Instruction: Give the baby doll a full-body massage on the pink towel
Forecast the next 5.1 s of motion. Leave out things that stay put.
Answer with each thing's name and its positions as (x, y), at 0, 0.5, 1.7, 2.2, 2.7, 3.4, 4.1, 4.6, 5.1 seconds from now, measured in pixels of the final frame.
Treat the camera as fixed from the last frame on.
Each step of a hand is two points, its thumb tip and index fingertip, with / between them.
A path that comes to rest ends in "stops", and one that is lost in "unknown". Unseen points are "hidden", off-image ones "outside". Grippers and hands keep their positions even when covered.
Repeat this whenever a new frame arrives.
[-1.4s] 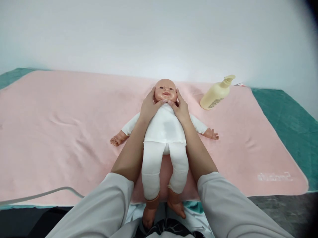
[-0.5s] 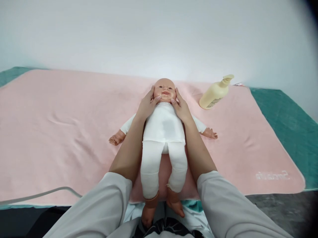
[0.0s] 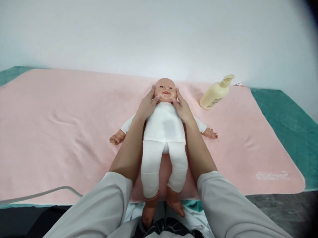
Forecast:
left hand: (162, 95)/(155, 84) (159, 90)/(155, 85) (190, 77)/(183, 95) (227, 64)/(225, 81) (223, 73)/(225, 80) (216, 76)/(210, 90) unknown
right hand: (172, 97)/(176, 86) (173, 95)/(176, 86) (243, 77)/(230, 78) (224, 78)/(222, 68) (222, 79)/(223, 66) (228, 82)/(226, 69) unknown

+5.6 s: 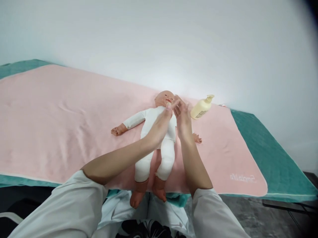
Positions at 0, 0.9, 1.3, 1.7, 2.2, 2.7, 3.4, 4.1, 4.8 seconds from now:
left hand: (170, 102)/(185, 107) (172, 140)/(170, 148) (169, 146)/(175, 148) (169, 139)/(174, 140) (165, 126)/(169, 118) (155, 114)/(155, 108) (152, 113)/(153, 107) (154, 112)/(152, 105) (166, 130)/(172, 126)
right hand: (186, 102)/(174, 94) (155, 135)/(150, 124) (160, 123)/(160, 112) (168, 119)/(166, 111) (172, 116)/(170, 106) (169, 125)/(159, 119) (158, 131)/(150, 125) (170, 119)/(169, 112) (174, 115)/(170, 111)

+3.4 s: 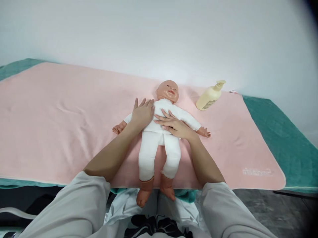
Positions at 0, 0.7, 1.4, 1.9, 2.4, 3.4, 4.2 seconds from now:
left hand: (153, 107)/(154, 100) (156, 106)/(154, 98) (170, 125)/(177, 120) (155, 106)/(155, 100) (150, 106)/(153, 101) (173, 131)/(181, 127) (157, 108)/(160, 100)
right hand: (162, 127)/(153, 121) (174, 113)/(172, 105) (179, 108)/(174, 104) (171, 116)/(163, 111) (162, 126)/(154, 121) (178, 110)/(177, 103) (169, 118)/(162, 108)

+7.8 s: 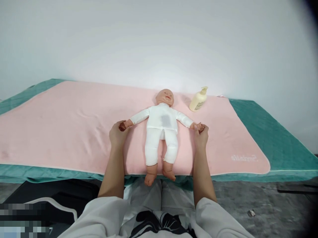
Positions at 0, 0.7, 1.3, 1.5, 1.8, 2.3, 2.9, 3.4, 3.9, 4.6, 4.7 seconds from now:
left hand: (130, 127)/(125, 122) (126, 119)/(118, 116) (150, 112)/(147, 106) (158, 118)/(159, 115) (159, 122)/(163, 121) (154, 120)/(155, 116) (125, 111)/(121, 109) (124, 115)/(123, 115) (128, 111)/(123, 109) (159, 122)/(161, 120) (160, 123)/(163, 120)
right hand: (196, 126)/(201, 125) (199, 122)/(204, 121) (182, 119)/(183, 114) (172, 124)/(169, 120) (170, 127)/(166, 125) (174, 125)/(171, 121) (199, 121)/(205, 117) (198, 121)/(199, 124) (198, 121)/(204, 115) (173, 128)/(168, 124) (171, 128)/(166, 125)

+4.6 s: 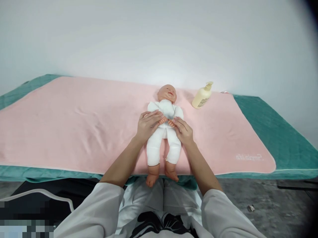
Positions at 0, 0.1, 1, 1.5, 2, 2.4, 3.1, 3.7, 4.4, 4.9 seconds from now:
left hand: (161, 120)/(164, 118) (162, 121)/(165, 119) (137, 109)/(129, 100) (125, 111)/(110, 106) (130, 113)/(116, 108) (129, 108)/(119, 100) (160, 123)/(162, 119) (160, 123)/(162, 119) (124, 108)/(119, 102) (132, 114)/(119, 110)
right hand: (175, 126)/(171, 122) (174, 126)/(169, 123) (199, 117)/(206, 111) unknown

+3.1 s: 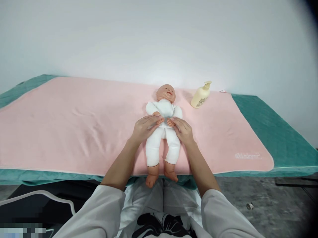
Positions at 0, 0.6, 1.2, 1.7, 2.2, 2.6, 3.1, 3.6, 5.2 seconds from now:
left hand: (159, 123)/(160, 119) (159, 123)/(161, 119) (122, 108)/(117, 103) (131, 114)/(118, 111) (125, 113)/(114, 105) (133, 111)/(126, 104) (159, 122)/(154, 110) (160, 124)/(160, 116) unknown
right hand: (174, 125)/(169, 121) (175, 124)/(173, 119) (201, 119)/(209, 115) (198, 119)/(204, 120) unknown

